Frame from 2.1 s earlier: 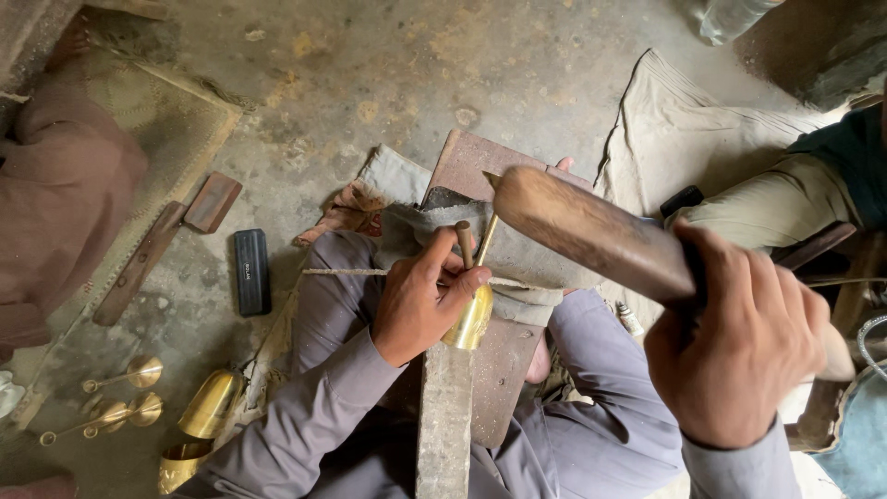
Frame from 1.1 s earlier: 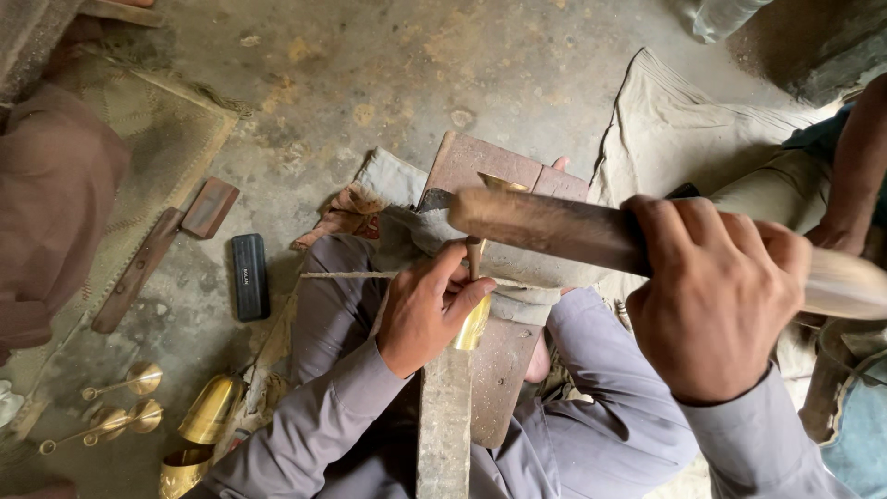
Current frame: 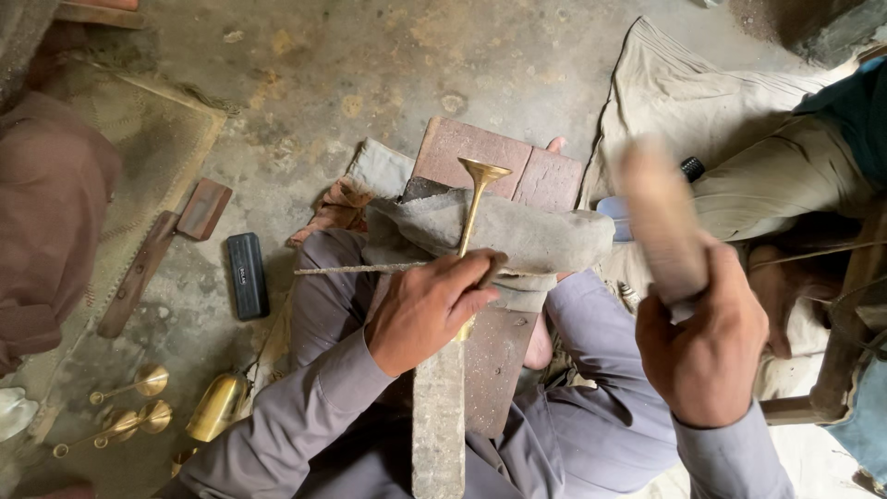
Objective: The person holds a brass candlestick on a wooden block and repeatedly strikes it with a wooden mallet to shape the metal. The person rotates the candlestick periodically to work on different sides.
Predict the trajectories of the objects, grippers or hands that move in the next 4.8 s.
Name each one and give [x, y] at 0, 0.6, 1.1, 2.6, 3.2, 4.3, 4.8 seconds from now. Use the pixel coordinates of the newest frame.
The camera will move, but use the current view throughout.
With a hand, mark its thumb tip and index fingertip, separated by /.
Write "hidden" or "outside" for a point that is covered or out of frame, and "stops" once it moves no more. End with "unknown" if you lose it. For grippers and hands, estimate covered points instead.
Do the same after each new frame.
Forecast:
wooden mallet stick: [672, 256] [674, 402] [681, 388] [648, 276] [594, 246] [641, 297] [611, 294]
small metal chisel: [488, 273] [394, 244] [520, 264] [503, 261] [483, 262] [526, 274] [518, 276]
goblet-shaped brass candlestick: [463, 263] [470, 275] [471, 280] [481, 267] stops
left hand: [497, 297]/[491, 261] [418, 268]/[405, 243] [513, 292]/[530, 248] [502, 293]/[504, 254] [489, 293]/[479, 265] [516, 300]/[530, 261] [500, 291]/[523, 263]
right hand: [661, 288]/[687, 233] [619, 429]/[652, 423] [626, 417]/[648, 382] [620, 301]/[636, 269] [605, 270]/[600, 231] [624, 325]/[638, 295] [609, 312]/[626, 289]

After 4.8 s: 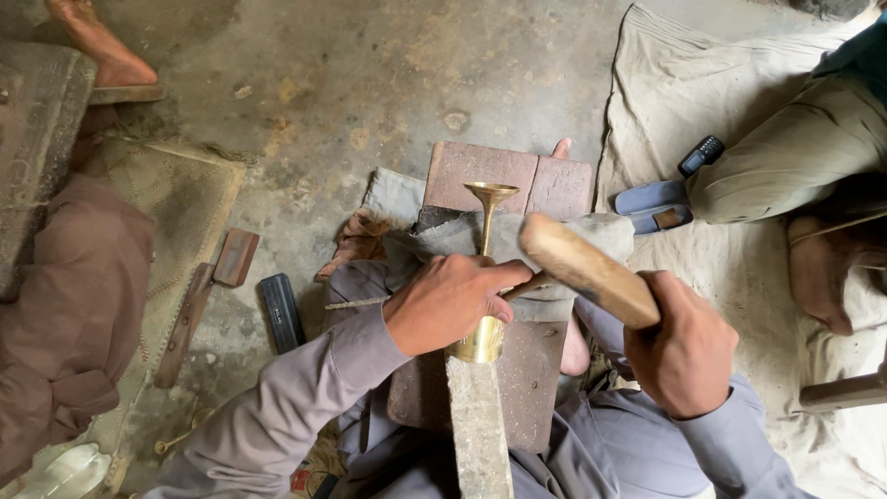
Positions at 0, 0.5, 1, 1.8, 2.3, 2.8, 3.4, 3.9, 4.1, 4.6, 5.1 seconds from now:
wooden mallet stick: [624, 294] [632, 282] [648, 278] [620, 232] [637, 207] [625, 209] [647, 244] [635, 238] [627, 246] [677, 268] [663, 272]
small metal chisel: [523, 288] [504, 283] [487, 283] [457, 257] [457, 263] [464, 257] [468, 268] [482, 263] [485, 266] [491, 278] [502, 282]
left hand: [506, 305]/[525, 275] [504, 309]/[503, 274] [492, 312]/[485, 280] [480, 269]/[455, 265] [481, 271]/[457, 262] [484, 270]/[463, 258] [491, 276]/[472, 261] [501, 276]/[478, 254] [501, 283]/[482, 255] [507, 291]/[486, 267] [515, 301]/[502, 277]
right hand: [624, 313]/[638, 288] [627, 309]/[639, 279] [620, 311]/[644, 278] [603, 290]/[635, 209] [613, 219]/[577, 179] [622, 217]/[605, 182] [656, 238]/[632, 205] [644, 253]/[634, 202] [643, 267]/[635, 216] [678, 281]/[660, 226] [690, 299]/[677, 256]

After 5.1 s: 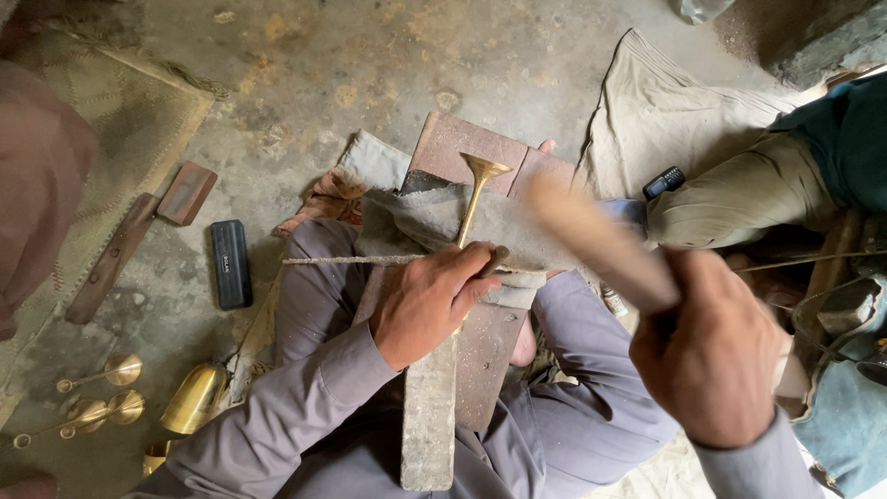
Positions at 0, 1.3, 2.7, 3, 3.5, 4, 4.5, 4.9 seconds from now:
wooden mallet stick: [644, 277] hidden [655, 341] [662, 331] [682, 346] [638, 345] [683, 343] [671, 331]
small metal chisel: [489, 266] hidden [532, 266] [535, 274] [531, 276] [528, 281] [527, 269] [524, 270]
goblet-shaped brass candlestick: [460, 258] [477, 256] [482, 265] [486, 264] [489, 263] [490, 269] [496, 259] [495, 260]
long gray wooden block: [430, 412] [422, 414] [431, 382] stops
left hand: [499, 287]/[489, 261] [462, 302]/[454, 266] [519, 283]/[559, 246] [514, 292]/[559, 262] [512, 297]/[555, 265] [509, 299]/[538, 269] [519, 289]/[550, 250] [511, 290]/[536, 254]
right hand: [664, 305]/[660, 264] [374, 442]/[461, 374] [625, 367]/[656, 335] [645, 355]/[669, 321] [638, 367]/[670, 337] [641, 360]/[668, 331] [642, 354]/[678, 317] [649, 346]/[673, 313]

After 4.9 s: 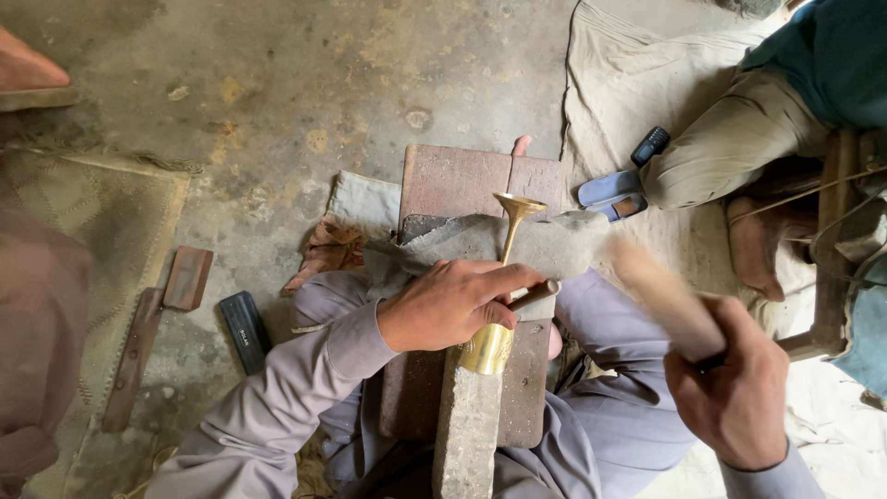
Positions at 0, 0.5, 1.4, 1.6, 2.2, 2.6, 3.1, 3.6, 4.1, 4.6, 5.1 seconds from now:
wooden mallet stick: [686, 326] [678, 327] [688, 325] [685, 324] [667, 300] [658, 296] [657, 314] [698, 302] [681, 309] [697, 341] [694, 266]
small metal chisel: [528, 298] [517, 302] [508, 299] [506, 304] [492, 296] [491, 295] [495, 298] [501, 302] [506, 304] [471, 265] [496, 260]
left hand: [520, 322]/[536, 279] [516, 322]/[527, 286] [509, 323]/[516, 283] [510, 322]/[515, 291] [496, 314]/[501, 282] [498, 313]/[487, 293] [484, 301]/[474, 267] [511, 317]/[500, 291] [520, 316]/[505, 286] [492, 275]/[477, 260] [512, 287]/[487, 256]
right hand: [667, 345]/[684, 307] [696, 345]/[704, 298] [708, 348]/[722, 292] [713, 343]/[718, 286] [690, 328]/[698, 266] [679, 315]/[679, 261] [681, 339]/[674, 276] [723, 324]/[732, 272] [692, 325]/[681, 272] [693, 353]/[702, 307] [713, 283]/[721, 243]

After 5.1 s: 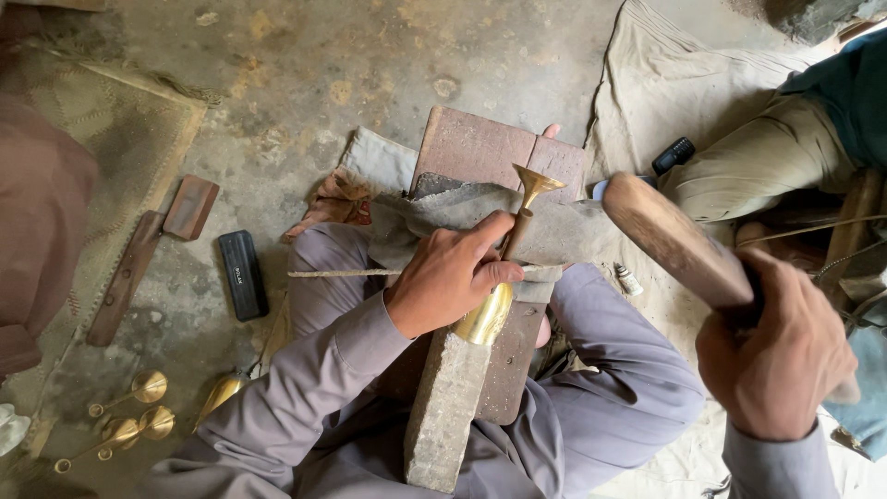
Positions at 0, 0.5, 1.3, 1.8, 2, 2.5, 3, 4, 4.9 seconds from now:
wooden mallet stick: [714, 274] [677, 244] [677, 211] [673, 198] [670, 226] [654, 239] [663, 260] [728, 303] [653, 294]
small metal chisel: [514, 240] [509, 241] [503, 244] [495, 255] [495, 262] [491, 267] [488, 276] [529, 248] [528, 257]
left hand: [526, 269]/[505, 235] [522, 269]/[507, 231] [514, 273]/[499, 233] [510, 277]/[492, 253] [511, 282]/[494, 253] [510, 286]/[491, 264] [507, 293]/[488, 279] [533, 284]/[530, 234] [531, 288]/[526, 249]
right hand: [730, 294]/[747, 254] [685, 252]/[670, 206] [672, 248]/[681, 197] [688, 243]/[676, 195] [685, 247]/[674, 192] [681, 264]/[669, 208] [692, 292]/[678, 219] [710, 329]/[743, 299] [663, 311]/[665, 269]

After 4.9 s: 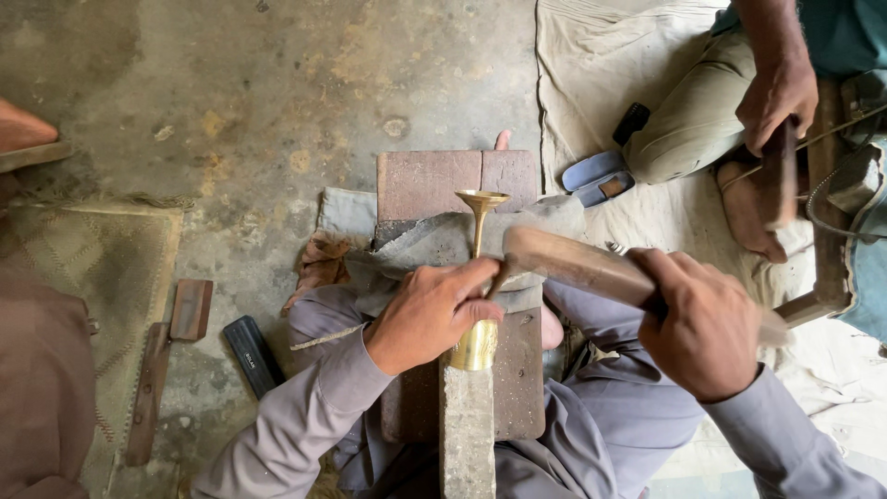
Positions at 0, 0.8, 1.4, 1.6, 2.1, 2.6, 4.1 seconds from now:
wooden mallet stick: [638, 284] [697, 322] [641, 352] [673, 353] [684, 329] [585, 251] [652, 305]
small metal chisel: [498, 283] [505, 307] [505, 321] [505, 322] [462, 294] [462, 294] [452, 320]
left hand: [507, 314]/[495, 275] [507, 336]/[508, 290] [489, 334]/[517, 312] [487, 341]/[510, 308] [484, 314]/[463, 286] [481, 313]/[456, 290] [471, 331]/[448, 330]
right hand: [653, 299]/[642, 256] [669, 344]/[700, 295] [660, 366]/[677, 312] [658, 375]/[669, 327] [687, 350]/[710, 318] [621, 254]/[605, 214] [621, 284]/[596, 255]

